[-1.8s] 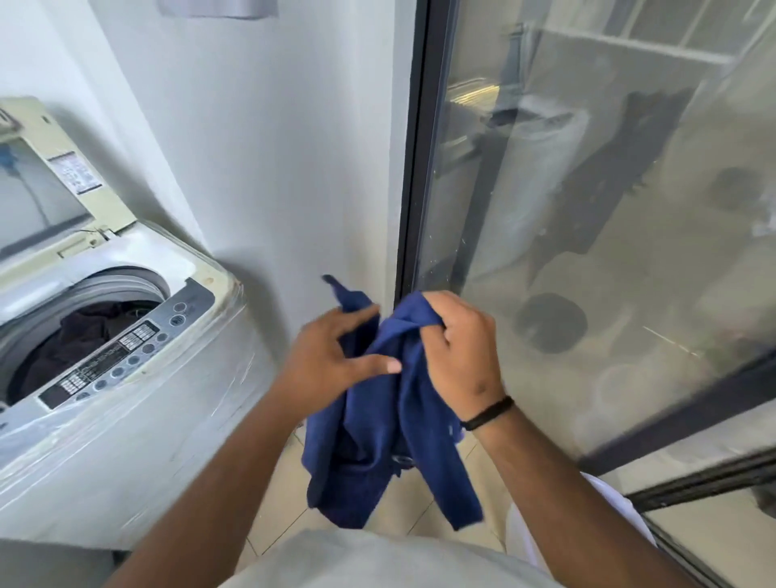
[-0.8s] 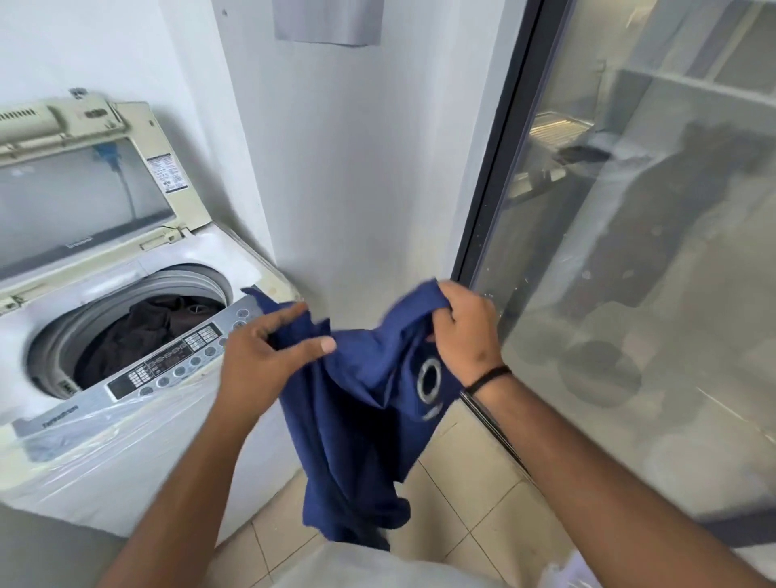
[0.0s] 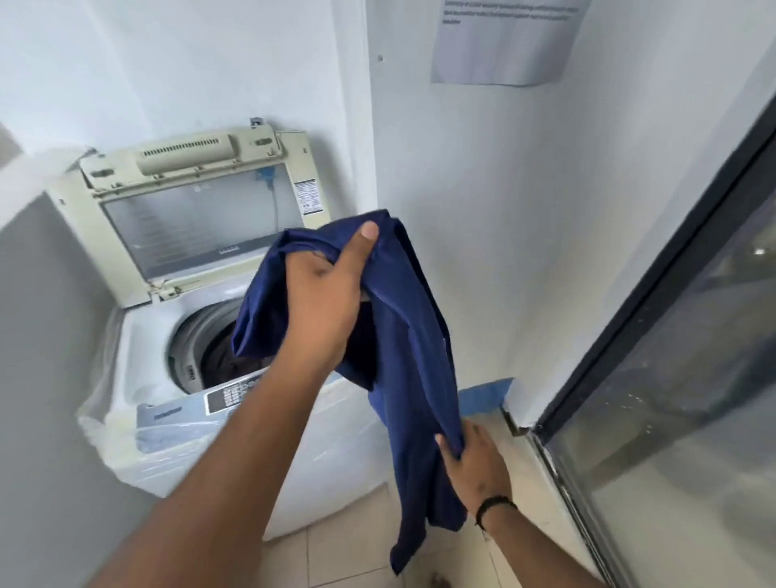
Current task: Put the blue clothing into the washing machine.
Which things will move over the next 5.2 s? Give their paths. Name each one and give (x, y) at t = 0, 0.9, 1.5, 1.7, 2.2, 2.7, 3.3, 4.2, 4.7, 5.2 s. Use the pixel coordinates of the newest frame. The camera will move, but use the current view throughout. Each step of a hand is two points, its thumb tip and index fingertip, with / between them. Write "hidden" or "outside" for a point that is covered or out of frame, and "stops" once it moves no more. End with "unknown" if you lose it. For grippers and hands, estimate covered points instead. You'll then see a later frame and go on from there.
blue cloth with metal eyelets: (394, 339) (196, 252) (251, 306) (225, 296) (222, 315) (231, 322) (178, 302) (225, 315) (248, 330) (246, 338)
left hand: (371, 224)/(365, 259) (199, 248)/(189, 268) (261, 347)/(259, 353) (266, 338)/(258, 370) (143, 323)/(152, 318) (248, 353)/(210, 374) (121, 273)/(129, 271) (209, 334)/(201, 319) (259, 378)/(251, 347) (255, 354)/(248, 326)
right hand: (438, 438)/(447, 432) (218, 229)/(209, 204) (322, 307)/(333, 320) (249, 277)/(254, 293) (286, 341)/(308, 328) (269, 302)/(271, 308) (253, 375)/(274, 356) (289, 340)/(292, 342) (271, 370)/(251, 336) (275, 367)/(281, 368)

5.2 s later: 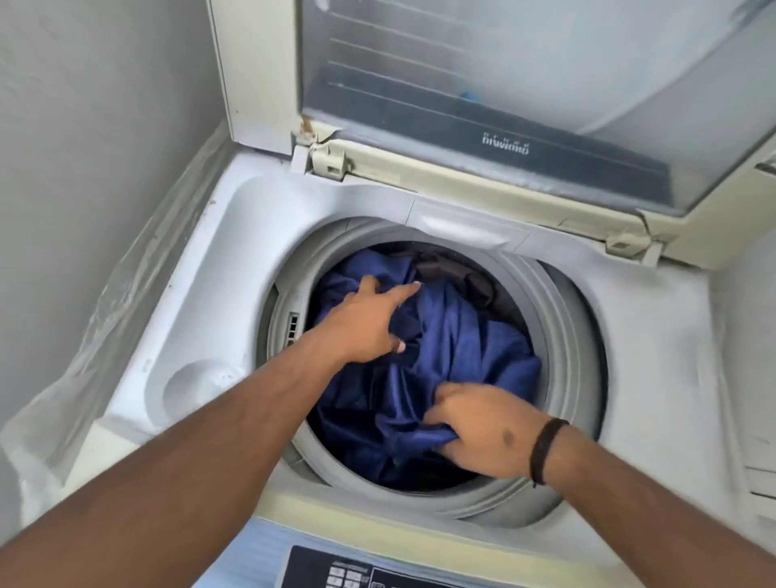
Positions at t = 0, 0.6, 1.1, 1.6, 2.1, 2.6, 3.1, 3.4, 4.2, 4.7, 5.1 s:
blue cloth with metal eyelets: (418, 364) (404, 387) (425, 380) (510, 384) stops
white detergent drawer: (461, 227) (461, 227) (461, 227) (461, 227) (461, 227) (468, 229) (458, 239) (458, 248) (478, 255) stops
left hand: (401, 346)/(415, 282) (381, 344)/(407, 281) (410, 311)/(406, 261) (442, 213)/(434, 223) (438, 207)/(450, 224) (439, 199)/(456, 226) (421, 213)/(421, 234) (412, 248)/(414, 252) (399, 295)/(376, 283) (53, 587)/(117, 549) unknown
right hand: (430, 440)/(437, 437) (420, 429)/(406, 322) (479, 255)/(493, 249) (497, 238)/(519, 225) (483, 248)/(506, 231) (494, 242)/(527, 229) (510, 238)/(520, 248) (518, 259)/(515, 269) (534, 287)/(534, 253) (311, 463)/(312, 501) unknown

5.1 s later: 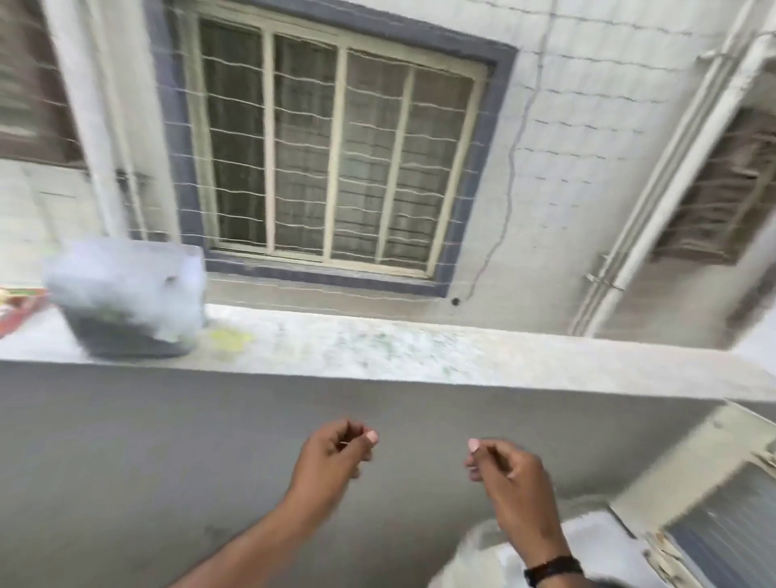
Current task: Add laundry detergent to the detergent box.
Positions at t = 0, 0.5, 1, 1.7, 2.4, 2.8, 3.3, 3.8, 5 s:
translucent plastic detergent tub: (131, 297) (131, 297) (129, 295) (223, 271) (553, 466) outside outside outside outside
pink-handled plastic spoon: hidden (162, 277) (158, 277) (221, 272) (570, 474) outside outside outside outside
left hand: (374, 440)/(372, 446) (101, 338)/(107, 354) outside/(27, 268) (126, 228)/(178, 248) (512, 430)/(489, 431) outside/(542, 577) outside outside/(532, 587) outside/(541, 582)
right hand: (471, 447)/(468, 462) (211, 309)/(210, 320) (117, 268)/(182, 256) (238, 263)/(227, 271) (616, 496)/(608, 468) outside outside outside outside

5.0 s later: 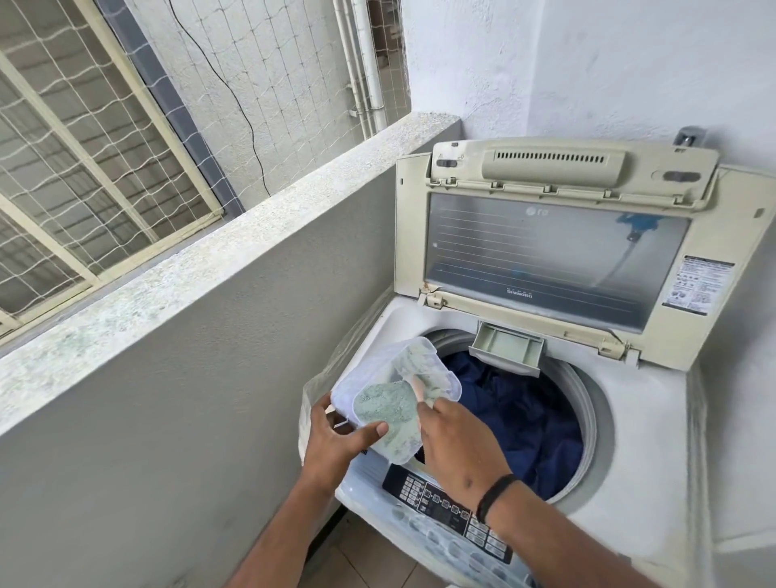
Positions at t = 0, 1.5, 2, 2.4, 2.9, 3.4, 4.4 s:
translucent plastic detergent tub: (395, 398) (403, 370) (433, 357) (438, 366) (438, 367) (438, 366) (426, 383)
pink-handled plastic spoon: (417, 389) (439, 368) (521, 325) (542, 341) (531, 360) (532, 349) (423, 374)
left hand: (392, 431)/(344, 392) (392, 389)/(368, 393) (421, 359)/(416, 380) (421, 370)/(413, 384) (419, 381)/(418, 384) (416, 381)/(417, 385) (413, 409)/(391, 371)
right hand: (419, 422)/(414, 408) (470, 375)/(455, 370) (556, 338)/(543, 331) (567, 354)/(559, 345) (543, 367)/(535, 359) (548, 371)/(536, 353) (450, 398)/(428, 375)

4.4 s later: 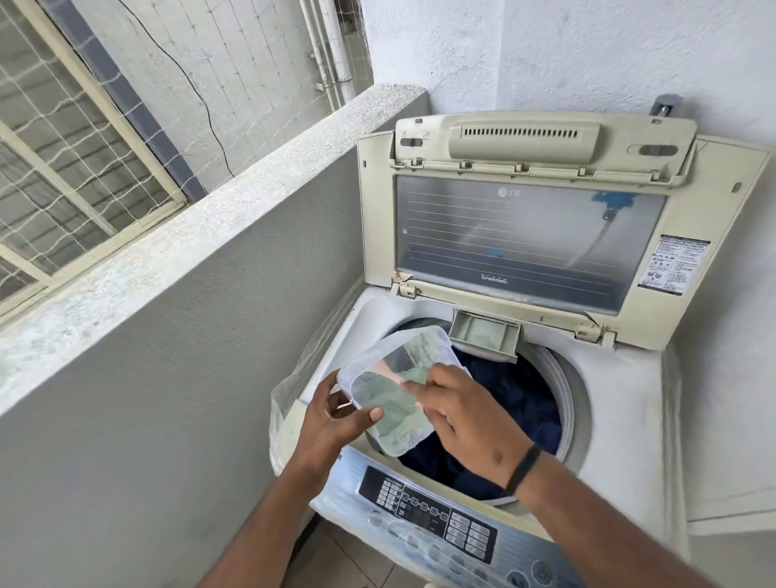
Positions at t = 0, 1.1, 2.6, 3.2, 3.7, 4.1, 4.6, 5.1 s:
translucent plastic detergent tub: (398, 386) (417, 382) (398, 361) (397, 360) (401, 370) (405, 365) (395, 353) (385, 327)
pink-handled plastic spoon: (394, 377) (404, 401) (508, 338) (433, 355) (422, 356) (421, 376) (424, 359) (466, 305)
left hand: (384, 417)/(361, 374) (408, 414)/(376, 371) (374, 382)/(377, 383) (378, 386)/(358, 376) (405, 406)/(345, 357) (403, 396)/(349, 359) (381, 374)/(361, 374) (374, 339)/(375, 346)
right hand: (423, 402)/(399, 378) (418, 405)/(405, 396) (519, 349)/(511, 334) (463, 375)/(451, 358) (440, 400)/(431, 376) (446, 384)/(428, 373) (454, 370)/(439, 361) (499, 317)/(486, 309)

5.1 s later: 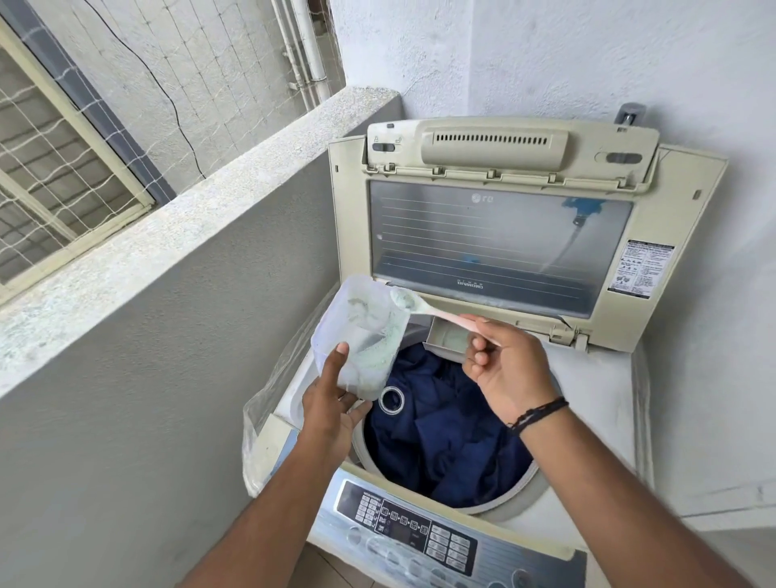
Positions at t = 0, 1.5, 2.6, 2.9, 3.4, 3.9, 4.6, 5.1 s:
translucent plastic detergent tub: (360, 337) (346, 375) (298, 393) (122, 479) outside hidden outside outside
pink-handled plastic spoon: (441, 314) (483, 351) (321, 403) (140, 462) outside outside outside outside
left hand: (348, 351)/(351, 357) (324, 403)/(337, 396) (252, 430)/(274, 421) (18, 546)/(105, 509) outside unknown
right hand: (474, 325)/(461, 317) (499, 368)/(488, 350) (329, 383)/(333, 396) (187, 405)/(176, 391) outside outside outside outside

